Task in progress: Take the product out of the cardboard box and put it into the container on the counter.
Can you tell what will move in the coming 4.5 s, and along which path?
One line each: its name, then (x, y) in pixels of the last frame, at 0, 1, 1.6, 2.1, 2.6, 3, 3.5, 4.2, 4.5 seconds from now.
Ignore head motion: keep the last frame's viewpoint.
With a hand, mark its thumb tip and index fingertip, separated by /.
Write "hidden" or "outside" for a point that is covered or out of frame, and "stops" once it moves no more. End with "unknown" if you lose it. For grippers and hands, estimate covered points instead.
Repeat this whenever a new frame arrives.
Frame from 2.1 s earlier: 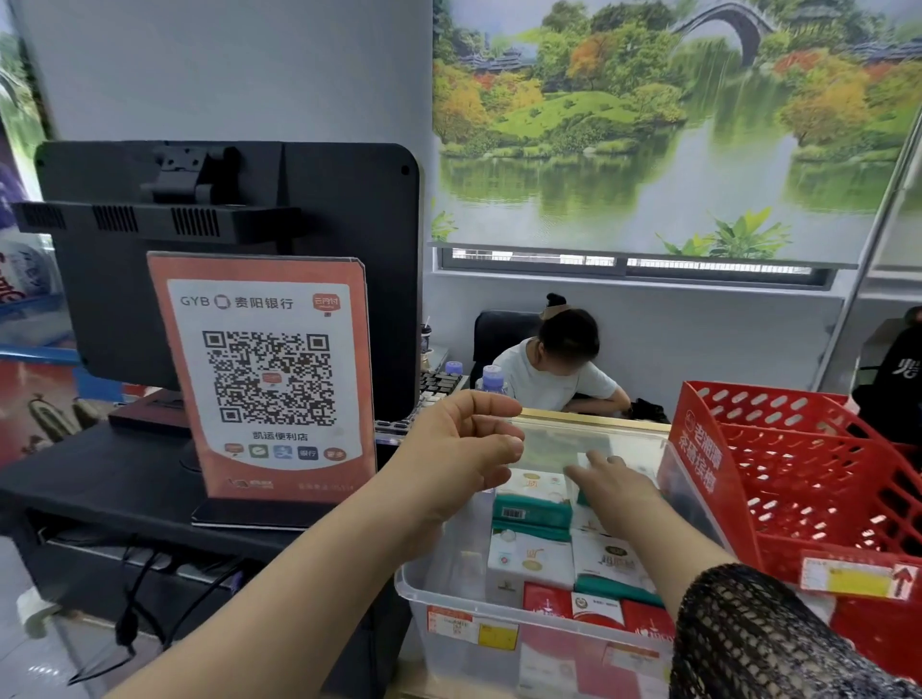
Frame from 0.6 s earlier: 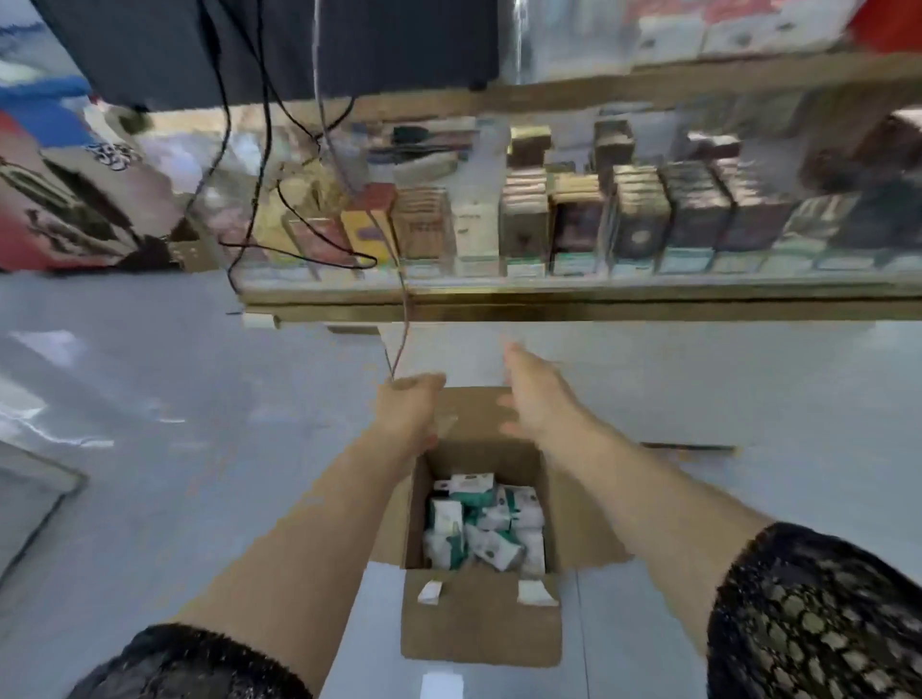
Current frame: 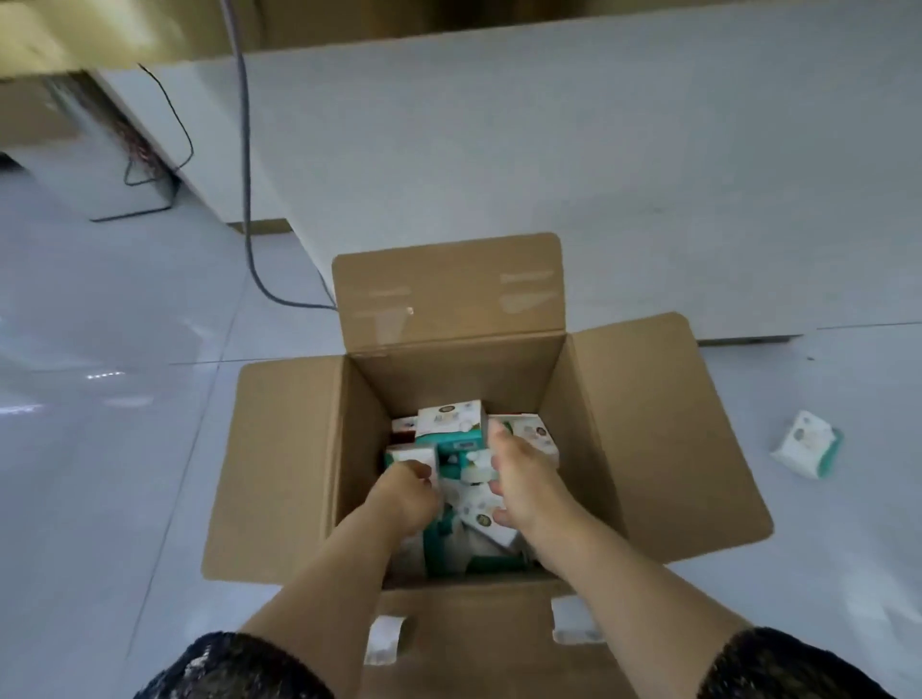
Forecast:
white and teal tissue pack: (412, 466) (401, 363) hidden hidden hidden hidden hidden hidden hidden
left hand: (434, 487)/(432, 469) (384, 326)/(360, 320) unknown
right hand: (492, 417)/(483, 431) (489, 218)/(476, 275) unknown

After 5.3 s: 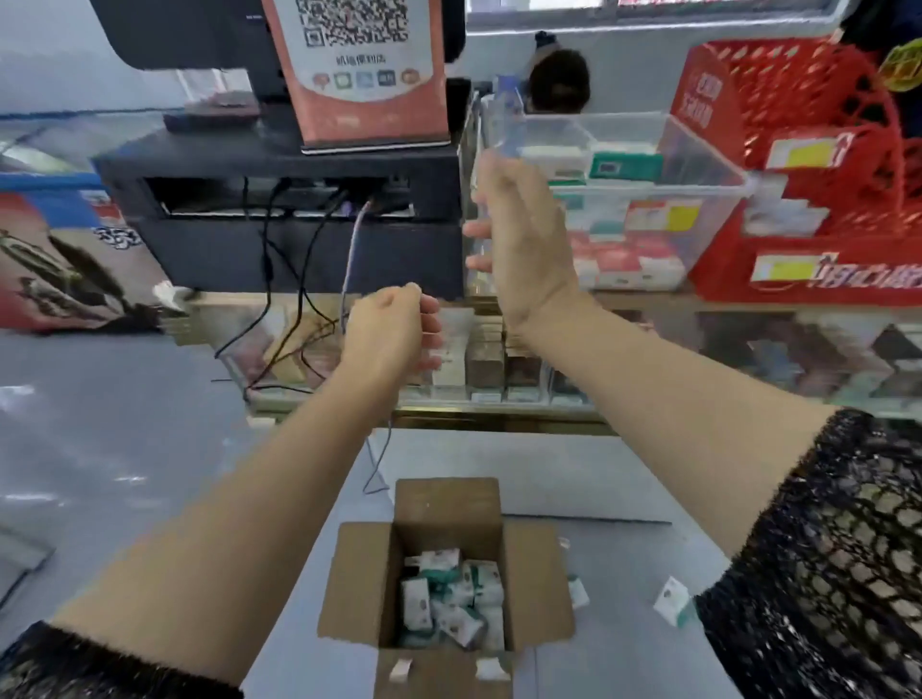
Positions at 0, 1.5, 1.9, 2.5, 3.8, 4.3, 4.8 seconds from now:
white and teal tissue pack: (416, 604) (423, 611) (431, 576) (443, 405) (654, 73) (619, 186) (618, 194)
left hand: (412, 290)/(438, 306) (418, 600)/(418, 556) (429, 579)/(420, 554) (436, 371)/(415, 350) outside outside outside
right hand: (478, 144)/(468, 182) (455, 532)/(453, 541) (455, 513)/(454, 524) (464, 331)/(465, 335) (654, 86)/(649, 59) (625, 183)/(609, 170) (620, 198)/(614, 192)

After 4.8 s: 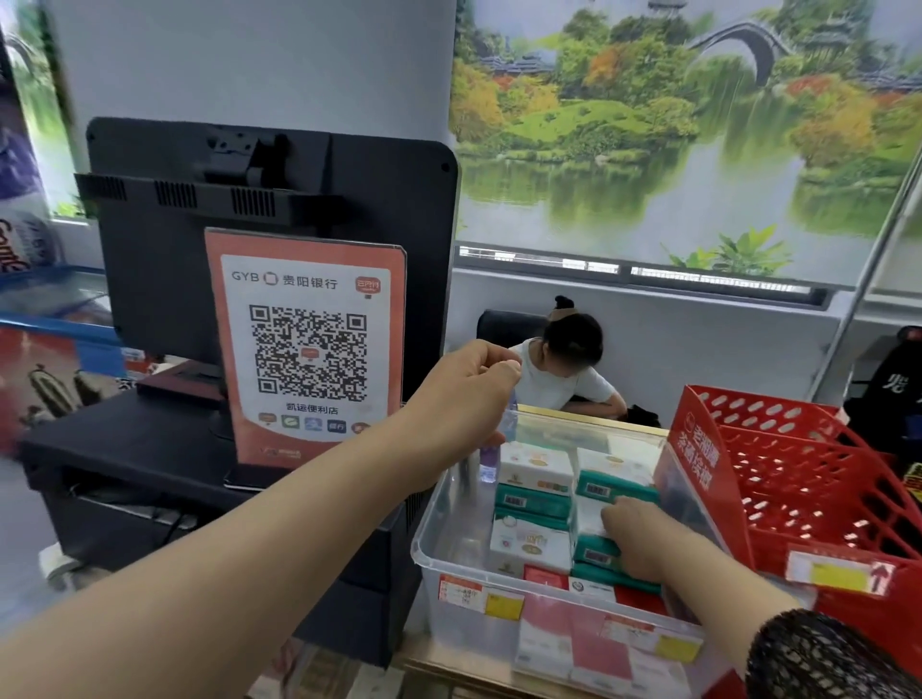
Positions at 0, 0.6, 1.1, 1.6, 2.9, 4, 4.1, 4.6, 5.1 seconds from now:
white and teal tissue pack: outside outside outside outside outside outside outside (456, 587) (536, 416)
left hand: (511, 354)/(525, 354) (482, 370)/(494, 364) (370, 458)/(376, 500) outside outside outside outside (401, 476)/(374, 469) (511, 378)/(500, 399)
right hand: (606, 549)/(600, 533) (588, 326)/(606, 375) (508, 390)/(518, 408) outside outside outside outside (554, 661)/(560, 395) (562, 428)/(569, 377)

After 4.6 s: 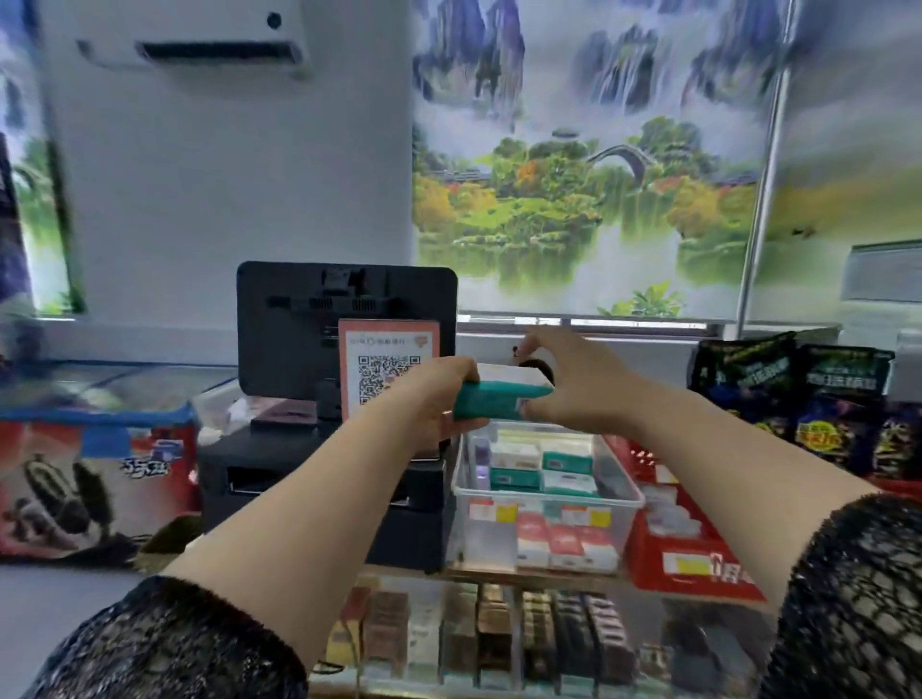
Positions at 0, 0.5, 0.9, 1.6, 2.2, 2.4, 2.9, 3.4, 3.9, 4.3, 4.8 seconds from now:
white and teal tissue pack: (501, 392) (512, 387) (513, 451) (512, 488) stops
left hand: (482, 379)/(473, 380) (499, 373)/(495, 384) (505, 363)/(498, 368) (490, 363)/(495, 360) (483, 372)/(483, 368) (481, 364)/(471, 365) (457, 420)/(453, 427) (427, 682)/(415, 687) outside outside outside
right hand: (523, 401)/(518, 353) (524, 392)/(523, 370) (522, 463)/(521, 442) (524, 491)/(509, 477) (502, 398)/(515, 414) (534, 346)/(525, 377) (528, 385)/(523, 406) (495, 620)/(488, 631) outside outside outside

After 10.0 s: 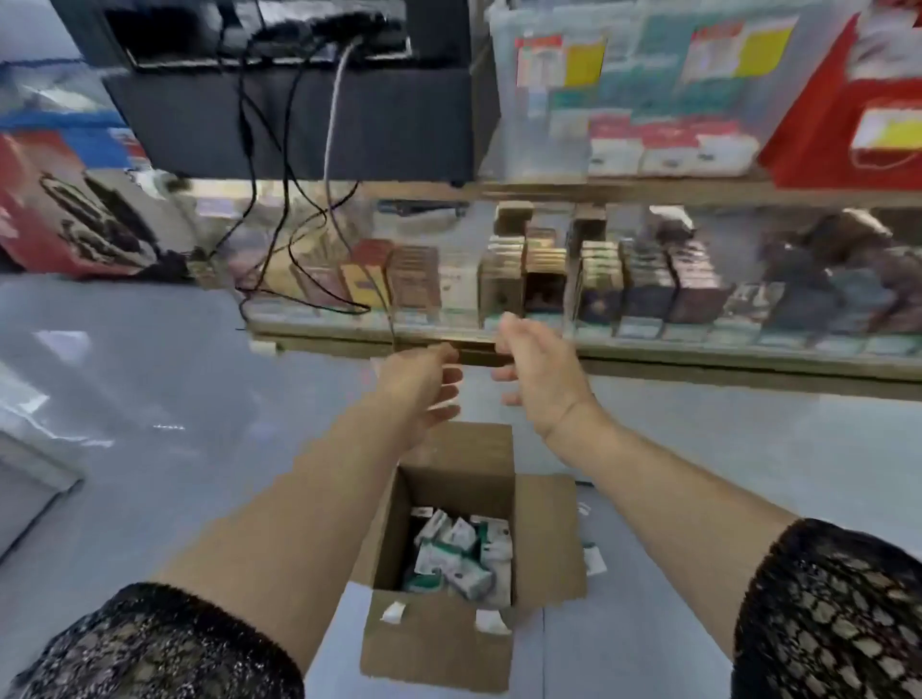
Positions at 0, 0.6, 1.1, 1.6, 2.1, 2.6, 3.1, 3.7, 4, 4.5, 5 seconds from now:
white and teal tissue pack: (470, 578) (470, 578) (475, 575) (476, 564) (434, 483) (396, 115) hidden outside outside outside outside
left hand: (453, 351)/(464, 360) (445, 514)/(443, 521) (478, 550)/(478, 561) (480, 557)/(470, 562) (424, 490)/(424, 482) (351, 168)/(383, 187) outside outside outside outside outside
right hand: (500, 305)/(491, 338) (469, 487)/(464, 507) (482, 505)/(476, 521) (479, 497)/(473, 511) (453, 432)/(447, 453) (456, 189)/(431, 80) outside outside outside outside outside

